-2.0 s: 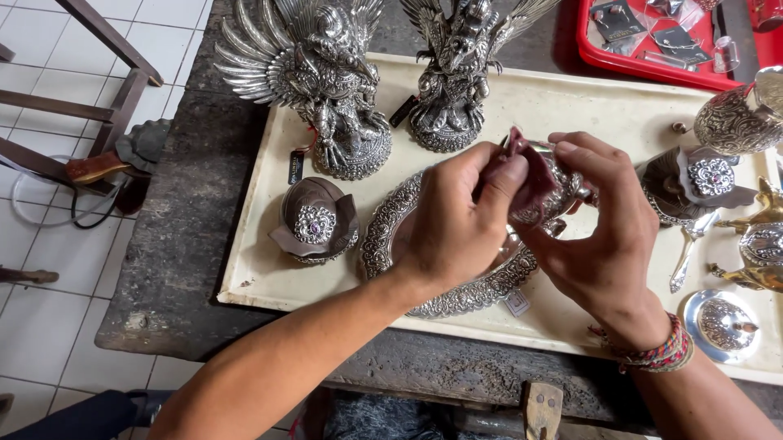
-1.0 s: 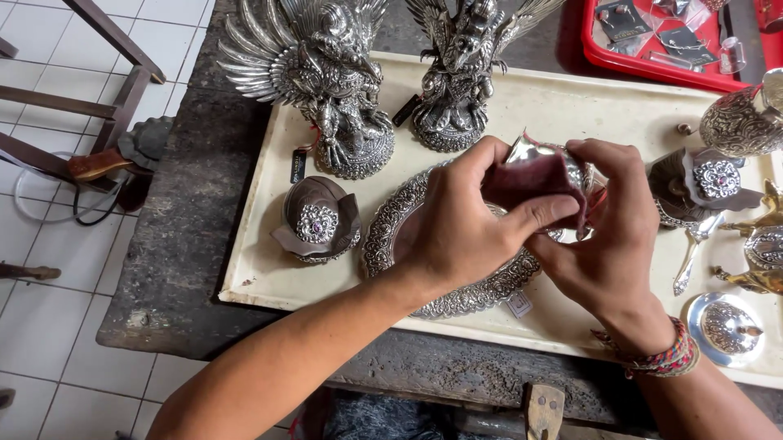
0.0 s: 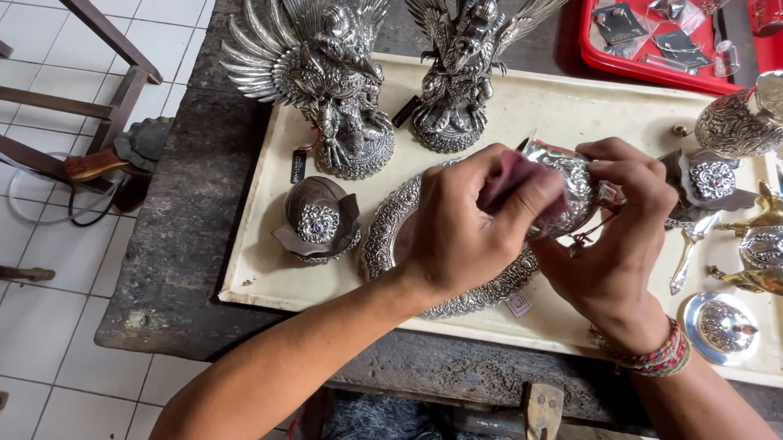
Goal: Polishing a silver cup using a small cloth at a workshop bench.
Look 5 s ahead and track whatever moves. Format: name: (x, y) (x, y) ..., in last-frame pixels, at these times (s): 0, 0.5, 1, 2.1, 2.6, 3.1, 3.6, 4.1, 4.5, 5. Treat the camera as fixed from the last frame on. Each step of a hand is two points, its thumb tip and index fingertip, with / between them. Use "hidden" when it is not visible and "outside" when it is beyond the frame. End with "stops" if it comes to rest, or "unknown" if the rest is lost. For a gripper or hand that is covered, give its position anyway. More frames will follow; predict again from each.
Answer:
small embossed silver cup with feet: (560, 192) (584, 175) (553, 180) (573, 170) (565, 176) (585, 158) (607, 148) (583, 158) (558, 171) (557, 177)
maroon polishing cloth: (520, 186) (506, 181) (504, 153) (576, 170) (533, 143) (563, 188) (550, 151) (560, 189) (569, 184) (568, 159)
left hand: (558, 180)/(525, 207) (543, 177)/(555, 163) (533, 156)/(530, 186) (564, 202)/(550, 194) (545, 173)/(499, 126) (545, 185)/(534, 120) (522, 152)/(532, 144) (559, 184)/(525, 160) (559, 195)/(540, 124) (549, 179)/(541, 127)
right hand: (541, 200)/(604, 176) (556, 212)/(642, 161) (518, 216)/(597, 155) (616, 165)/(558, 146) (543, 209)/(587, 182) (619, 164)/(591, 171) (646, 154)/(609, 143) (586, 190)/(579, 150) (558, 216)/(596, 168) (557, 218)/(591, 171)

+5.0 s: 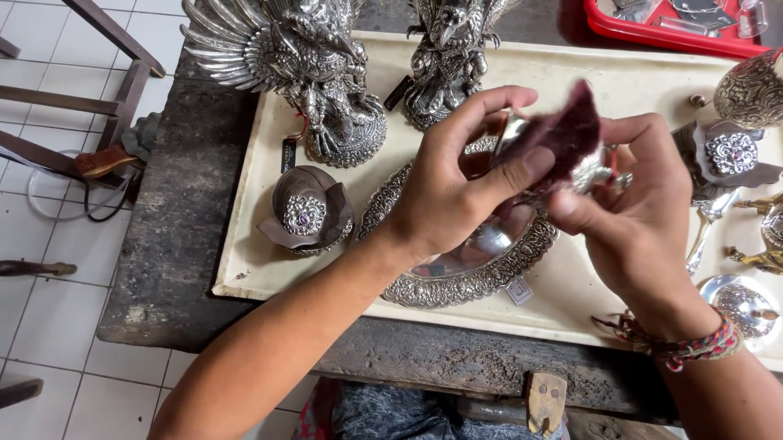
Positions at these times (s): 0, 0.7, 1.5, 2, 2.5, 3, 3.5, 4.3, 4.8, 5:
small embossed silver cup with feet: (553, 156) (550, 160) (554, 160) (527, 175) (543, 156) (526, 162) (550, 167) (548, 160) (530, 162) (540, 166)
maroon polishing cloth: (563, 137) (555, 154) (534, 174) (557, 197) (547, 170) (562, 173) (524, 134) (551, 153) (556, 194) (562, 203)
left hand: (540, 160)/(535, 103) (540, 167)/(536, 97) (545, 175)/(557, 108) (550, 199)/(516, 148) (537, 164)/(542, 117) (553, 181)/(524, 121) (508, 131)/(532, 100) (529, 148)/(522, 87) (559, 196)/(528, 141) (564, 202)/(535, 120)
right hand: (554, 201)/(592, 149) (528, 217)/(594, 147) (526, 201)/(582, 120) (533, 200)/(545, 143) (530, 205)/(560, 104) (516, 221)/(539, 133) (523, 213)/(552, 117) (517, 212)/(592, 97) (526, 207)/(553, 138) (537, 206)/(556, 134)

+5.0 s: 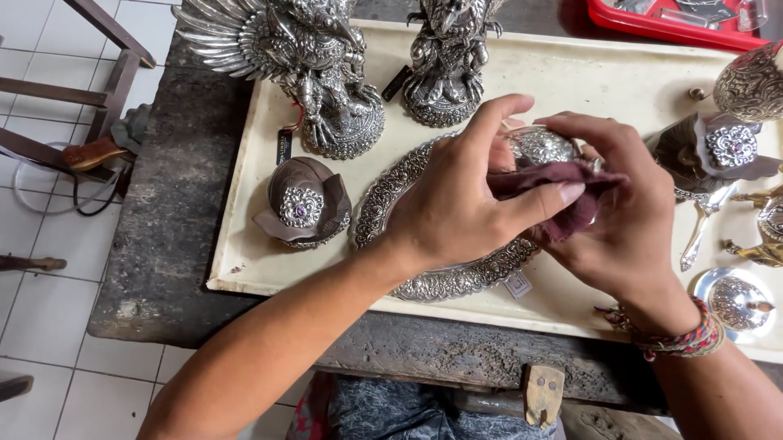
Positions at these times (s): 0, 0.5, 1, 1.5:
small embossed silver cup with feet: (541, 159) (544, 160) (567, 153) (565, 155)
maroon polishing cloth: (563, 196) (564, 192) (536, 155) (527, 130)
left hand: (565, 195)/(535, 111) (568, 189)/(538, 117) (528, 143)/(535, 69) (530, 136)/(546, 93)
right hand: (536, 199)/(557, 126) (526, 200)/(562, 125) (537, 211)/(571, 94) (523, 214)/(583, 98)

